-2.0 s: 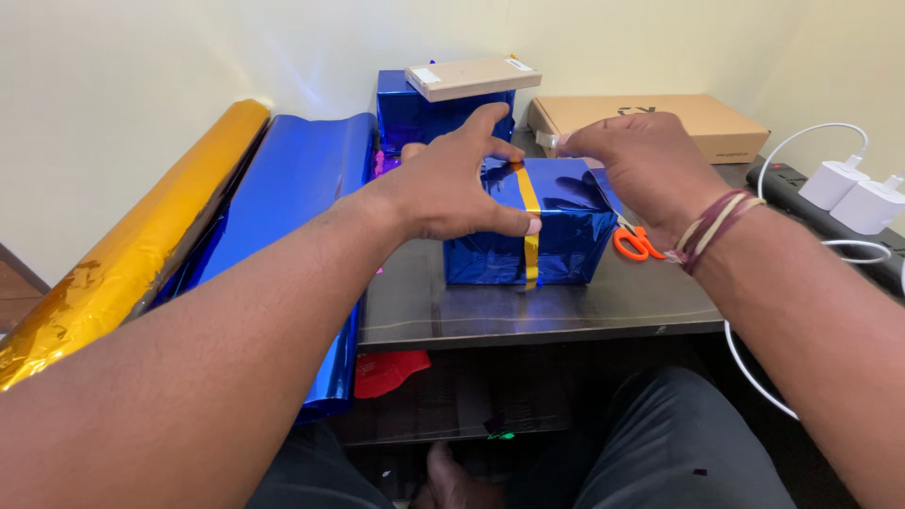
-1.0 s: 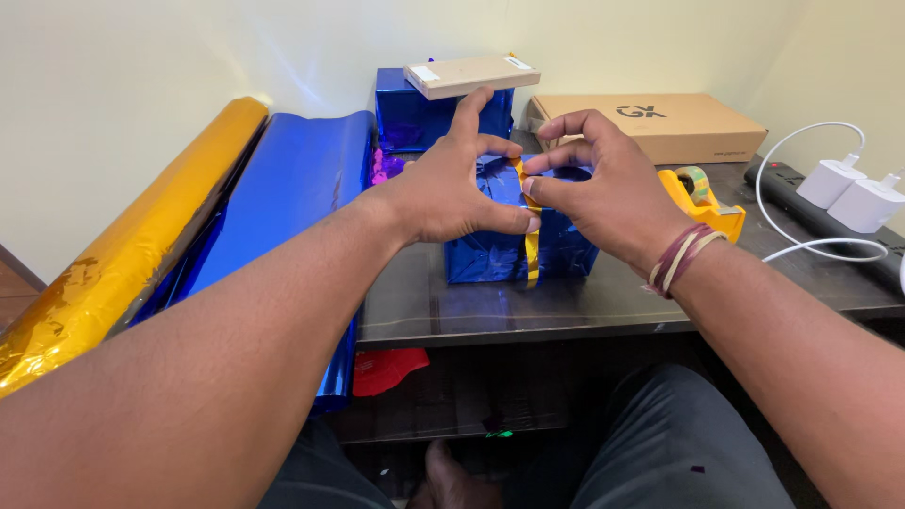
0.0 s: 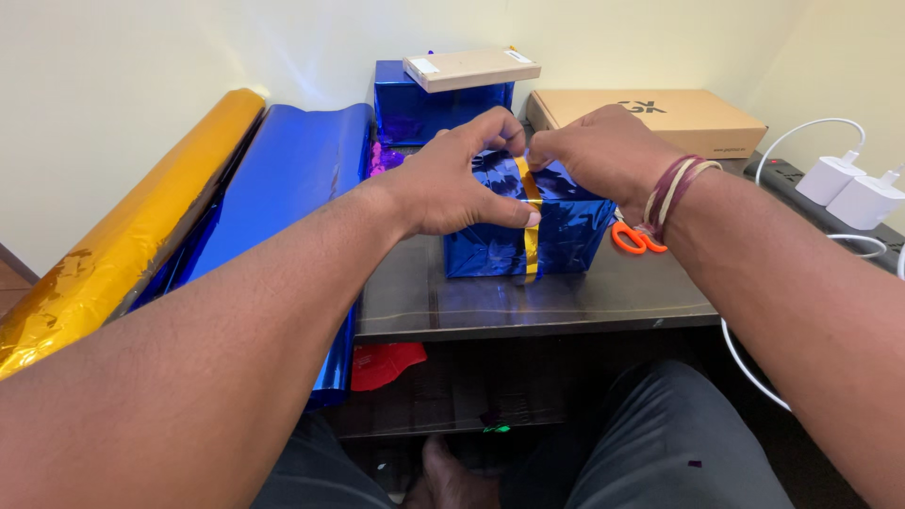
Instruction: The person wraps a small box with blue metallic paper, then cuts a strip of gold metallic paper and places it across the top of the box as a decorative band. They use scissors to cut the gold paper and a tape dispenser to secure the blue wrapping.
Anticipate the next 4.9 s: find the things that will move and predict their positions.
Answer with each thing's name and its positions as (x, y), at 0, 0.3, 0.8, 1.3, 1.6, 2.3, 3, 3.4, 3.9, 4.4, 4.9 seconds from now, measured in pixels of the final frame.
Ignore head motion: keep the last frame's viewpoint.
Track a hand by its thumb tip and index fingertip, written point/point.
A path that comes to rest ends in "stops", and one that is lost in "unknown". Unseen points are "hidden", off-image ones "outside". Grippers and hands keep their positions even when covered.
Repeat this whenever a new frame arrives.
blue wrapped box with gold band: (529, 219) (530, 219) (529, 218) (531, 218) (531, 217) (528, 218) (512, 197) (510, 198) (501, 194) (498, 183) (508, 163)
left hand: (531, 224)/(519, 155) (532, 228)/(519, 167) (530, 226)/(513, 174) (532, 229)/(514, 177) (531, 229)/(516, 174) (531, 228)/(507, 172) (498, 213)/(450, 131) (483, 225)/(425, 165) (477, 211)/(407, 173) (468, 193)/(429, 141) (485, 222)/(468, 160)
right hand: (531, 155)/(542, 170) (531, 158)/(549, 172) (531, 161)/(565, 172) (544, 170)/(568, 169) (565, 163)/(565, 151) (555, 159)/(573, 153) (578, 170)/(599, 149) (592, 173)/(599, 158) (539, 275)/(579, 142) (533, 257)/(569, 138) (540, 249)/(590, 129)

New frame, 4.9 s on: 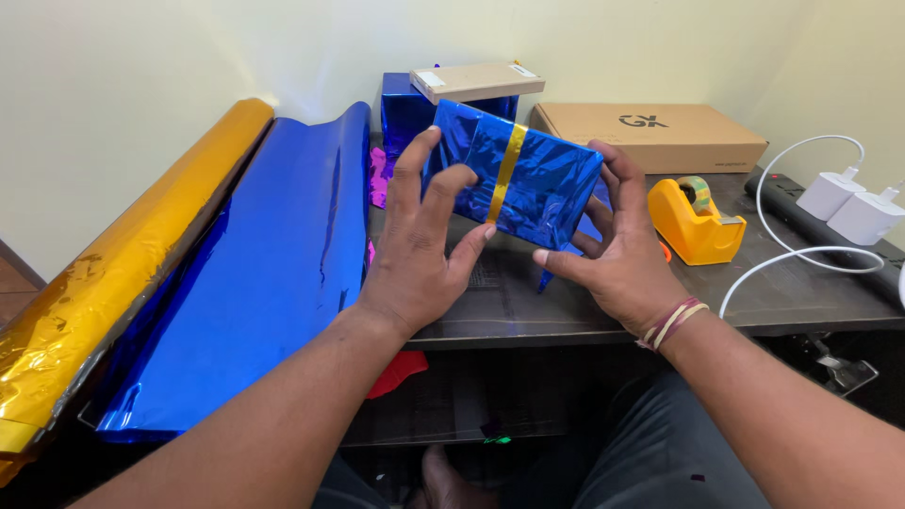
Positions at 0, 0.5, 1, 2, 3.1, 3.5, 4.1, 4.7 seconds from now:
blue wrapped box with gold band: (512, 177) (506, 189) (500, 198) (499, 201) (482, 182) (467, 174) stops
left hand: (488, 233)/(473, 173) (490, 230)/(488, 175) (488, 227)/(493, 195) (480, 217)/(489, 192) (485, 249)/(489, 177) (482, 263)/(482, 168) (477, 250)/(482, 192) (476, 253)/(465, 255)
right hand: (542, 260)/(593, 144) (557, 236)/(573, 153) (548, 227)/(568, 169) (542, 227)/(552, 179) (549, 224)/(557, 194) (589, 217)/(602, 189) (661, 233)/(721, 184) (673, 247)/(719, 212)

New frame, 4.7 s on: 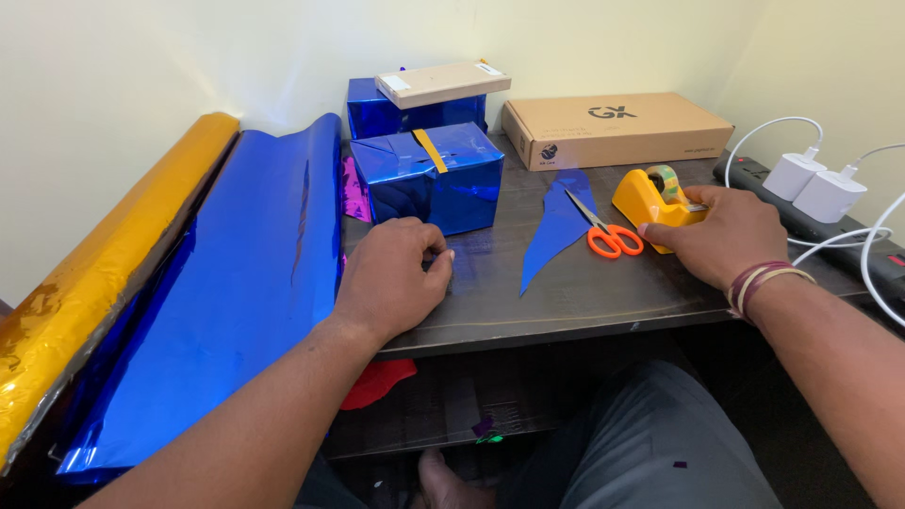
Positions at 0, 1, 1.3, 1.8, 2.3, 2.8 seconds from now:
yellow tape dispenser: (656, 206) (510, 227) (479, 257) stops
left hand: (449, 256)/(439, 259) (488, 267)/(452, 202) (487, 279)/(461, 200) (485, 282)/(464, 223) stops
right hand: (645, 236)/(687, 199) (548, 259)/(534, 204) (520, 280)/(495, 231) (530, 233)/(504, 224) (533, 221)/(513, 236) (510, 226)/(515, 229)

